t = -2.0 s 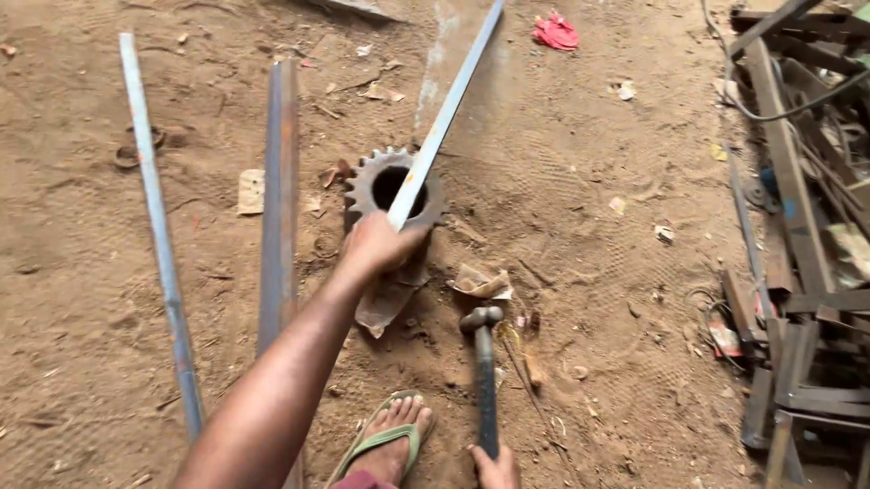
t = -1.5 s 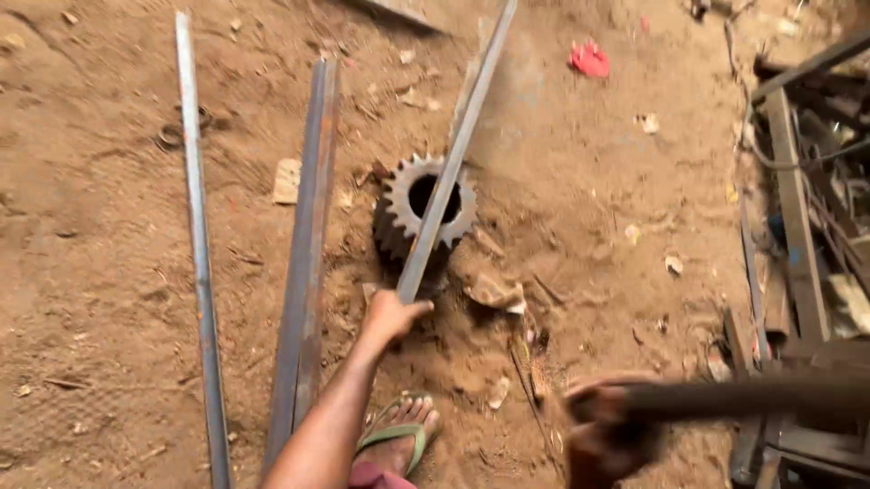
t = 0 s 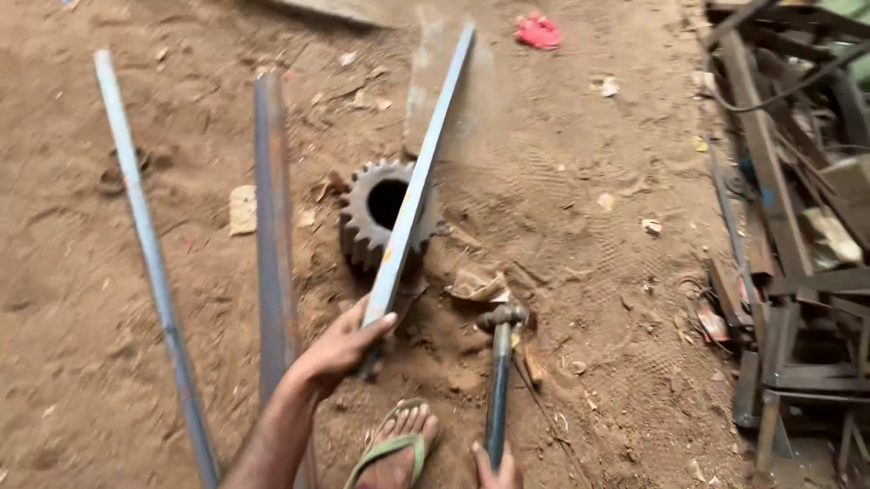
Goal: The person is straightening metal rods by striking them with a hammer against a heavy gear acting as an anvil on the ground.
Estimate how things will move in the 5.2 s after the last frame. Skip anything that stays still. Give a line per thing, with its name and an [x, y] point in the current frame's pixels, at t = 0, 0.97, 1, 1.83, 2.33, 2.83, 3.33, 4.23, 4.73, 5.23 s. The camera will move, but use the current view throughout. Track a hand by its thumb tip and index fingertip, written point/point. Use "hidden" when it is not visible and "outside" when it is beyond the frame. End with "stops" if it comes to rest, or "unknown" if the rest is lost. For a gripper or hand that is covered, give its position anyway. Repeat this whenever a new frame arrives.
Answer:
ball-peen hammer with dark handle: hidden [506, 374] [508, 369] [484, 322] [467, 367] [453, 403] [664, 415] [480, 230] [493, 385] [502, 394]
blue-grey angle bar with orange marks: [417, 183] [411, 167] [412, 176] [404, 172] [489, 135] [470, 159] [400, 208] [374, 247] [428, 188] [581, 159]
left hand: [392, 323]/[388, 305] [363, 316]/[360, 308] [360, 320]/[356, 313] [336, 343]/[329, 347] [486, 185]/[509, 226] [468, 227]/[461, 252] [347, 387]/[335, 392] [426, 437]/[435, 405] [366, 311]/[376, 324] [606, 195]/[602, 240]

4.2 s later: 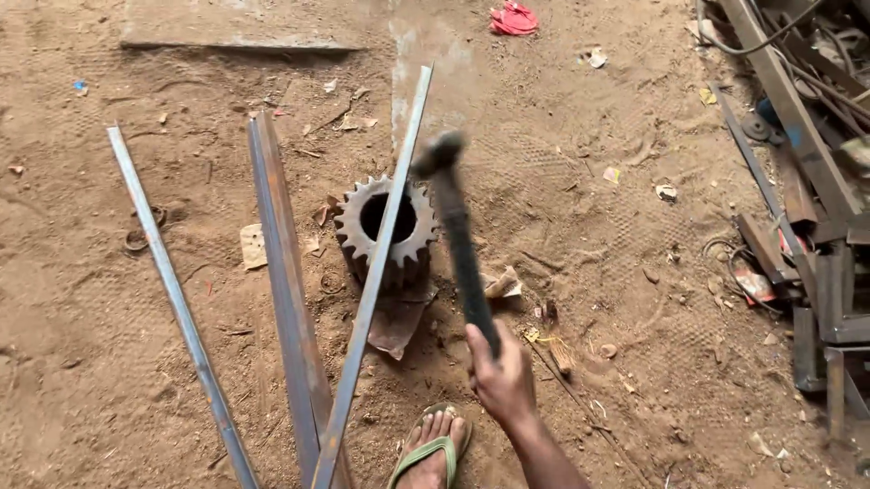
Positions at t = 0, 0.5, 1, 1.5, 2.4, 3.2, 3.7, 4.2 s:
ball-peen hammer with dark handle: [461, 244] [520, 391] [527, 400] [518, 402] [427, 253] [464, 235] [445, 294] [565, 439]
blue-grey angle bar with orange marks: [377, 272] [399, 208] [516, 154] [467, 175] [388, 230] hidden hidden [356, 288]
left hand: [451, 454]/[457, 420] [353, 344]/[368, 353] [540, 205]/[553, 248] [469, 261]/[479, 277] [362, 431]/[350, 449] unknown
right hand: [474, 337]/[471, 344] [503, 446]/[505, 454] [508, 453]/[512, 465] [497, 447]/[501, 461] [450, 338]/[468, 324] [539, 438]/[566, 381] [488, 419]/[504, 370] outside

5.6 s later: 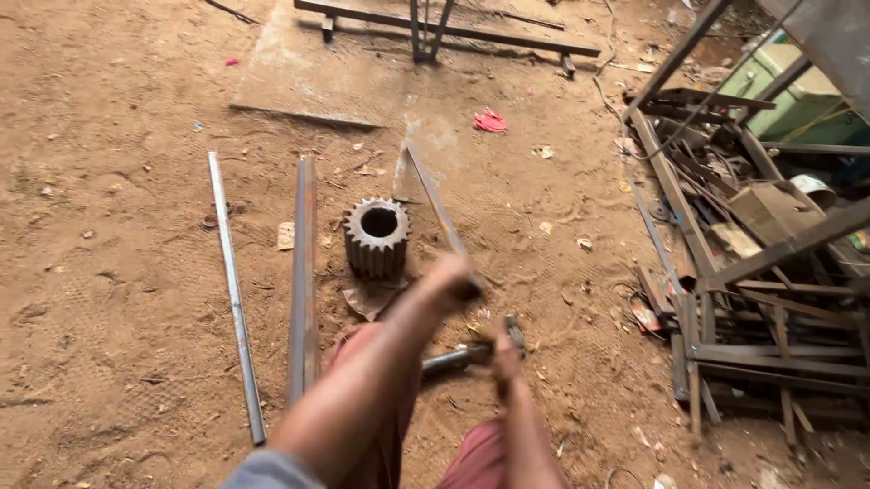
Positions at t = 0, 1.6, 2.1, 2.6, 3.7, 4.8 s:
ball-peen hammer with dark handle: [462, 357] [462, 357] [462, 357] [462, 357] [484, 322] [400, 210]
blue-grey angle bar with orange marks: [438, 211] [571, 333] stops
steel angle bar with rusty side: [309, 292] [302, 291] [268, 269] [297, 255] [456, 155] hidden
left hand: [470, 261]/[472, 274] [303, 407]/[287, 403] [258, 356]/[258, 371] [269, 371]/[253, 375] [437, 119]/[447, 146] unknown

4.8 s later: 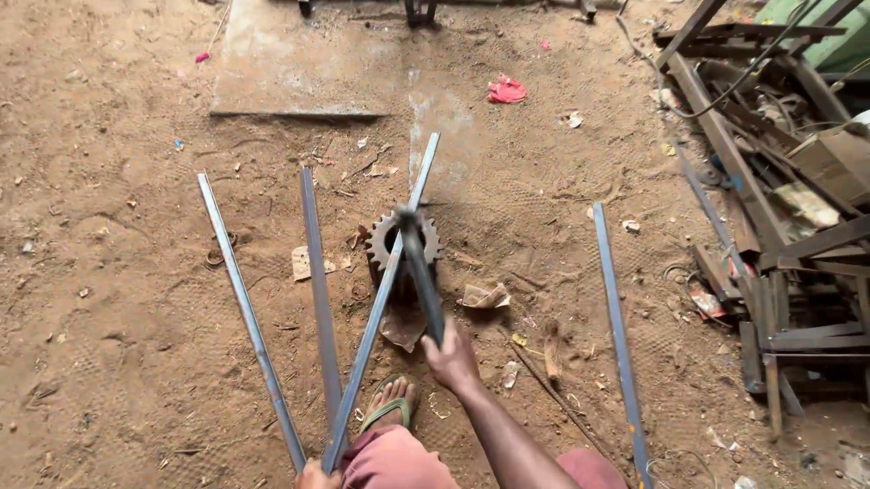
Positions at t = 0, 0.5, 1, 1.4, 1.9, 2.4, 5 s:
ball-peen hammer with dark handle: [421, 278] [513, 232] [546, 385] [541, 408] [545, 400] [531, 412] [484, 157]
steel angle bar with rusty side: hidden hidden [369, 351] [399, 311] [486, 286] [395, 231] hidden
right hand: [430, 337]/[442, 326] [463, 304]/[470, 296] [520, 429]/[532, 419] [522, 424]/[519, 428] [520, 415]/[529, 426] [527, 425]/[530, 437] [426, 230]/[431, 239]

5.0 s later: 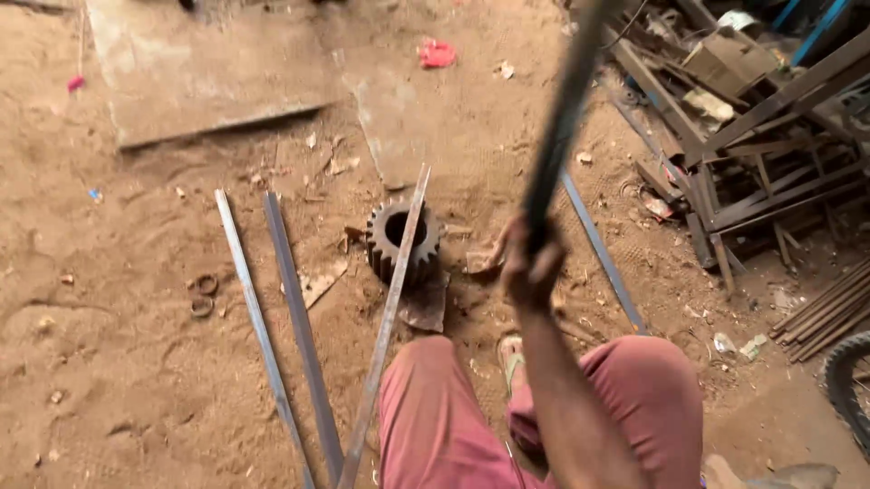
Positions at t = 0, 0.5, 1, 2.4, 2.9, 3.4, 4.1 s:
ball-peen hammer with dark handle: [564, 115] [437, 238] [501, 290] [519, 243] [500, 228] [514, 292] [526, 316]
steel angle bar with rusty side: hidden hidden hidden [391, 268] [396, 283] [401, 298] [499, 174]
right hand: [516, 204]/[511, 210] [466, 272]/[465, 277] [501, 319]/[502, 335] [502, 307]/[510, 308] [483, 276]/[494, 271] [501, 330]/[511, 336] [515, 338]/[511, 348]

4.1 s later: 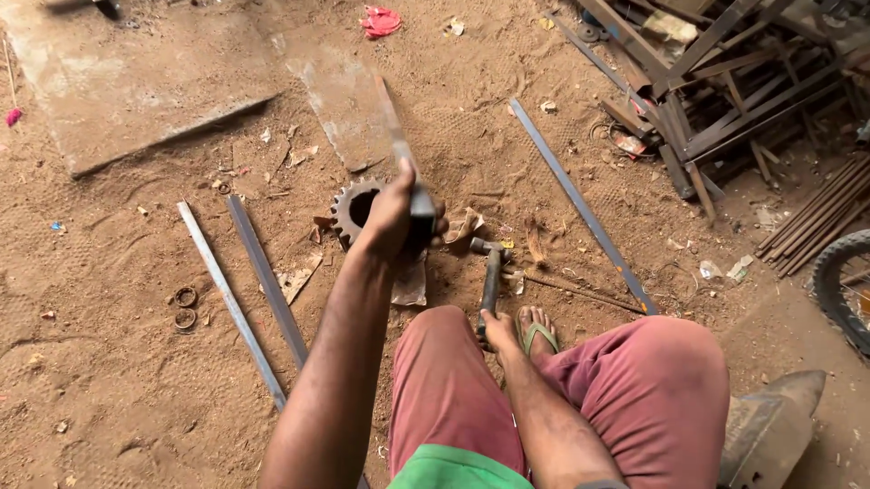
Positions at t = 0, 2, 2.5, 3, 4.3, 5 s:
ball-peen hammer with dark handle: [491, 285] [416, 145] [400, 215] [487, 255] [463, 244] [433, 188]
steel angle bar with rusty side: [400, 143] hidden hidden [356, 271] [361, 229] [360, 246]
right hand: [483, 309]/[480, 320] [426, 244]/[444, 220] [427, 271]/[439, 244] [485, 304]/[500, 296] [452, 292]/[459, 298] [440, 260]/[450, 247]

